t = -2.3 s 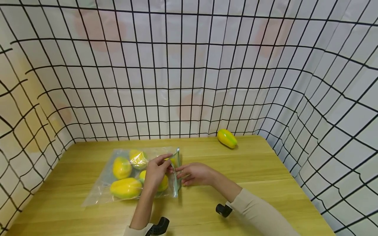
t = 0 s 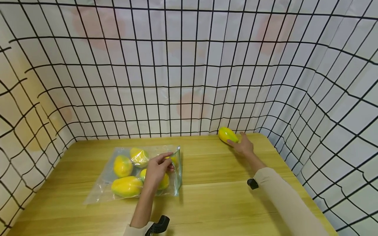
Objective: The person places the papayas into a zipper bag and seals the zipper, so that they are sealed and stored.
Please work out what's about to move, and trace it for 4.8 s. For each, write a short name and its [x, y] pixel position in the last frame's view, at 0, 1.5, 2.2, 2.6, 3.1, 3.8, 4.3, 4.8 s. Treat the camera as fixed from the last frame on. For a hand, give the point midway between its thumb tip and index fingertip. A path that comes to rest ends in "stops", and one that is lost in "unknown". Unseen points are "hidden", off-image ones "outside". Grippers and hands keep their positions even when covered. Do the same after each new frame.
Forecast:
yellow-green papaya: [228, 136] [228, 135] [229, 137] [230, 138] [223, 140] [203, 151] [193, 160] [186, 170]
right hand: [237, 136] [234, 137] [235, 139] [236, 139] [228, 139] [209, 149] [198, 158] [190, 167]

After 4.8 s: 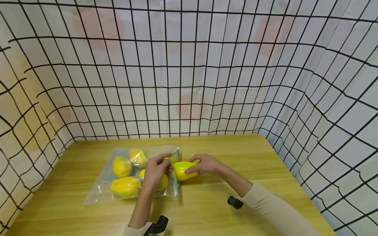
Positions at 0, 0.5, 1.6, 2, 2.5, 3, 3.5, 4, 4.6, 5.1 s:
yellow-green papaya: [185, 170] [182, 175] [181, 174] [174, 178] [167, 181] [166, 181] [161, 182] [158, 182] [153, 186] [153, 186]
right hand: [189, 167] [187, 172] [191, 168] [185, 173] [182, 175] [182, 176] [178, 173] [175, 172] [174, 173] [183, 166]

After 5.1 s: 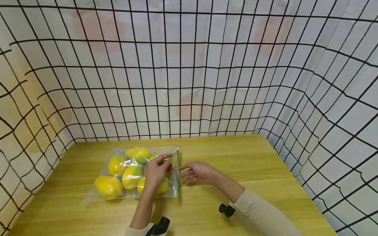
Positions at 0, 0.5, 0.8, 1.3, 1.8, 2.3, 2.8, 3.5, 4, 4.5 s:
left hand: [174, 157] [176, 158] [178, 161] [178, 161] [177, 141] [178, 139] [176, 144] stops
right hand: [184, 167] [190, 165] [191, 165] [192, 165] [192, 166] [193, 166] [189, 167] [189, 154] [182, 151] [181, 150]

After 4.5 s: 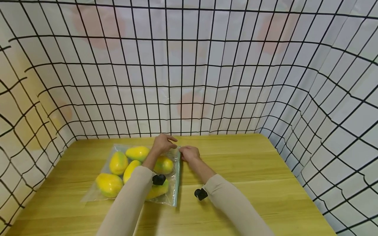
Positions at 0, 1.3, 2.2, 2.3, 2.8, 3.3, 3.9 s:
left hand: [179, 144] [180, 144] [173, 140] [172, 139] [171, 137] [171, 135] [168, 134]
right hand: [182, 148] [181, 148] [180, 161] [179, 163] [179, 173] [181, 185] [181, 195]

